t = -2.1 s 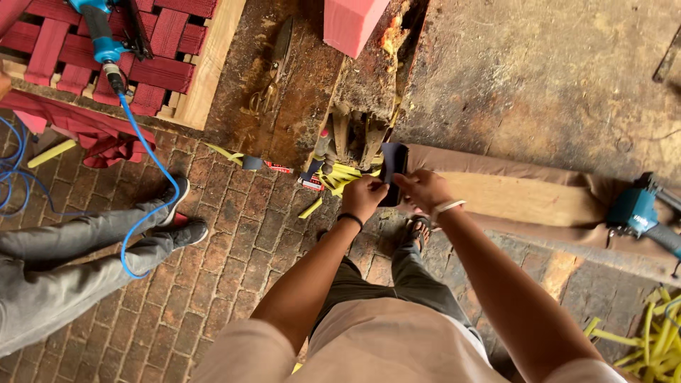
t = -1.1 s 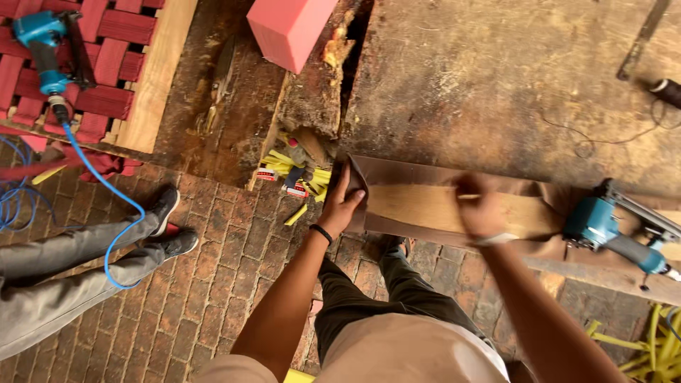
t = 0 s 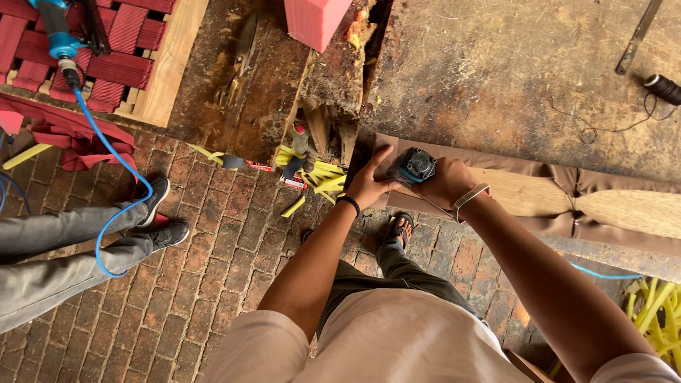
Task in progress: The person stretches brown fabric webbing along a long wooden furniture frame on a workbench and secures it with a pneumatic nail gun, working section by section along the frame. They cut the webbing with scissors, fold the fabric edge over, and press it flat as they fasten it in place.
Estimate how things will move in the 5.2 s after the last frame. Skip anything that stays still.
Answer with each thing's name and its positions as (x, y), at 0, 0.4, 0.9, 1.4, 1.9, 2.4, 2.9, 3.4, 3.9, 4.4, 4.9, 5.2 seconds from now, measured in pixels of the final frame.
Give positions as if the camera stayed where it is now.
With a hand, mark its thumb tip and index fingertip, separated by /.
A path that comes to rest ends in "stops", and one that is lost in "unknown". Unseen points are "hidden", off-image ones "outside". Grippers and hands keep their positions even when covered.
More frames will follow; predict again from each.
long wooden board wrapped in brown fabric: (543, 198) (539, 197) (531, 198) (508, 205) (515, 205) (508, 206) (540, 198) (546, 203) (538, 202) (541, 191) (534, 179) (531, 169)
blue pneumatic nail gun: (420, 170) (443, 168) (501, 181) (501, 181) (501, 181) (501, 181) (499, 183) (436, 166) (418, 168) (455, 160) (452, 154) (452, 154)
left hand: (401, 185)/(392, 145) (399, 192)/(390, 147) (358, 155)/(358, 148) (379, 171)/(384, 164) (370, 166)/(378, 162) (400, 169)/(405, 162) (395, 157)/(396, 151) (397, 154)/(396, 148) (402, 152)/(404, 148) (358, 197)/(363, 189) (364, 189)/(367, 184) (367, 182)/(369, 182)
right hand: (411, 186)/(434, 182) (434, 185)/(454, 179) (424, 198)/(432, 174) (380, 172)/(389, 170) (386, 174)/(390, 167) (401, 164)/(405, 167) (503, 214)/(519, 200) (441, 195)/(452, 191) (434, 199)/(444, 194) (449, 191)/(444, 165) (366, 176)/(360, 176) (362, 171)/(354, 167)

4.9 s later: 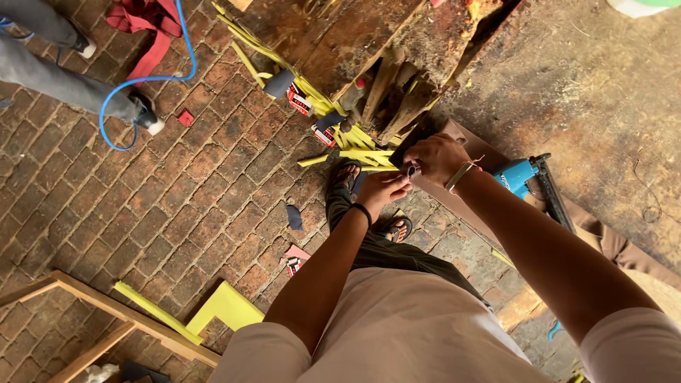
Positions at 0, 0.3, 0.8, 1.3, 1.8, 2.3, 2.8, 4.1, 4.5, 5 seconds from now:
long wooden board wrapped in brown fabric: (585, 245) (591, 232) (599, 240) (597, 238) (591, 244) (575, 246) (588, 253) (579, 227) (565, 248) (620, 312)
blue pneumatic nail gun: (529, 183) (529, 183) (529, 183) (529, 183) (529, 183) (529, 183) (529, 191) (442, 181) (494, 196) outside
left hand: (405, 178)/(408, 175) (411, 172)/(412, 173) (412, 169)/(405, 170) (416, 169)/(410, 168) (417, 172)/(412, 171) (419, 172)/(425, 165) (426, 180)/(422, 155) (425, 178)/(422, 154) (412, 180)/(410, 162) (471, 196)/(475, 194)
right hand: (413, 166)/(408, 163) (412, 160)/(406, 152) (416, 173)/(413, 160) (414, 165)/(411, 161) (421, 178)/(420, 166) (425, 188)/(424, 180) (520, 217)/(543, 185) (456, 200)/(464, 198) (476, 212)/(489, 210) (521, 368)/(528, 373)

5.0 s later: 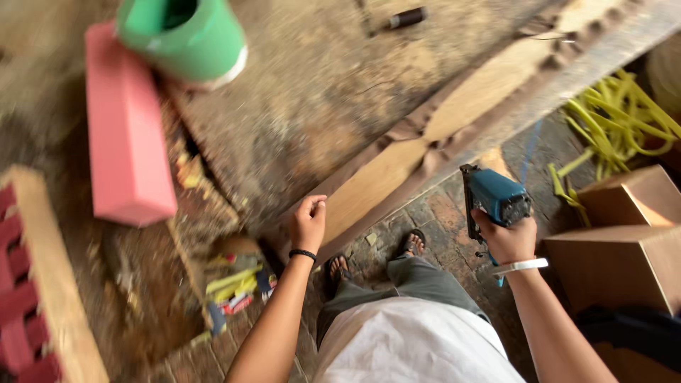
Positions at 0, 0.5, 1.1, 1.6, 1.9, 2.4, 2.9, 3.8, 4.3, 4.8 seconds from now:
long wooden board wrapped in brown fabric: (468, 104) (468, 104) (540, 33) (515, 72) (492, 70) outside (464, 115) (406, 100) (375, 120) (375, 120)
blue pneumatic nail gun: (493, 202) outside outside outside outside outside outside hidden hidden hidden
left hand: (322, 201)/(323, 197) (479, 155)/(479, 153) (525, 57)/(515, 37) (544, 58)/(511, 59) (557, 43)/(525, 33) outside (510, 50)/(413, 31) (461, 85)/(455, 93) (393, 182)/(386, 182) (318, 308)/(315, 299)
right hand: (476, 212)/(485, 205) (621, 192)/(624, 192) outside outside/(658, 35) (667, 46)/(640, 26) (599, 102)/(564, 66) outside outside (430, 133)/(415, 136) (338, 221)/(328, 220)

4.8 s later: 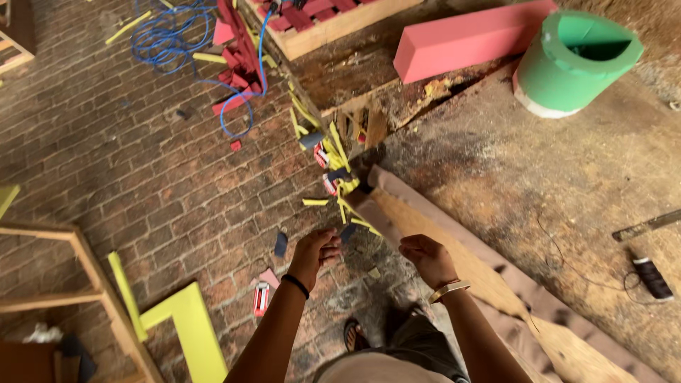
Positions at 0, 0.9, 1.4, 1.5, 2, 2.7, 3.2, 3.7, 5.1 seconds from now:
long wooden board wrapped in brown fabric: (516, 303) (516, 303) (516, 303) (516, 303) (476, 309) (470, 305) (470, 297) (467, 297) (473, 284)
large metal scissors: hidden (359, 63) (353, 172) (360, 201) (363, 260) (374, 258) (400, 221) (424, 233) (374, 236)
left hand: (327, 233)/(334, 231) (286, 172)/(294, 175) (317, 185)/(322, 191) (333, 202)/(336, 209) (386, 218)/(381, 217) (364, 216)/(381, 210) (383, 196)/(379, 191) (361, 233)/(372, 216) (363, 205)/(362, 204)
right hand: (404, 252)/(404, 243) (329, 89)/(346, 83) (352, 191)/(344, 199) (344, 226)/(341, 243) (355, 290)/(337, 306) (352, 279)/(353, 300) (403, 236)/(417, 238) (449, 252)/(456, 240) (380, 258)/(394, 247)

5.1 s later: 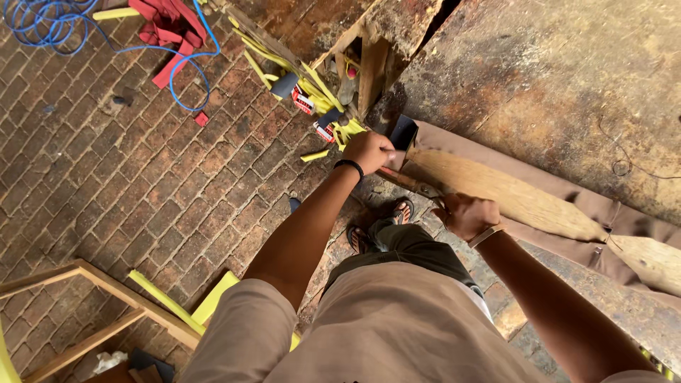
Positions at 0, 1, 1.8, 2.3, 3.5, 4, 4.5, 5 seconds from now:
long wooden board wrapped in brown fabric: (548, 211) (562, 209) outside outside outside outside outside outside
blue pneumatic nail gun: hidden hidden hidden outside (625, 313) outside outside outside
large metal scissors: (420, 188) (491, 79) stops
left hand: (394, 154)/(391, 153) (401, 180)/(397, 176) (476, 197)/(491, 208) (539, 255)/(527, 217) (595, 310)/(597, 258) (561, 254)/(561, 248) (562, 262)/(574, 263) (562, 257)/(574, 259)
right hand: (433, 210)/(443, 192) (394, 163)/(409, 187) (493, 197)/(488, 201) outside (608, 326)/(631, 329) (675, 319)/outside (579, 275)/(591, 267) (585, 270)/(587, 271)

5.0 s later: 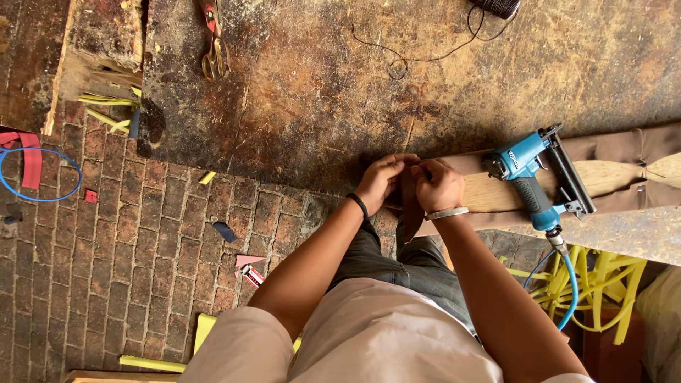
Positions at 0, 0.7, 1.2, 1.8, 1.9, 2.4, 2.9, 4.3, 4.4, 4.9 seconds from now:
long wooden board wrapped in brown fabric: (575, 181) (600, 181) (583, 178) (588, 165) (584, 162) (566, 144) (582, 154) (610, 155) (616, 147) (587, 166)
blue pneumatic nail gun: (537, 173) (532, 160) (461, 172) (524, 149) (510, 152) (510, 152) (510, 152) (529, 130) (488, 159) (417, 194)
left hand: (402, 162)/(414, 157) (420, 158)/(421, 152) (423, 152)/(414, 137) (389, 191)/(392, 178) (393, 209)/(397, 195) (392, 197)/(395, 192) (408, 193)/(396, 182) (419, 186)/(398, 167) (422, 184)/(401, 166) (426, 181)/(407, 166)
right hand: (416, 167)/(420, 166) (508, 172)/(531, 156) (450, 187)/(475, 183) (511, 164)/(525, 135) (491, 179)/(481, 154) (381, 184)/(375, 185) (408, 187)/(403, 198) (514, 133)/(539, 100) (500, 164)/(496, 141) (447, 179)/(460, 168)

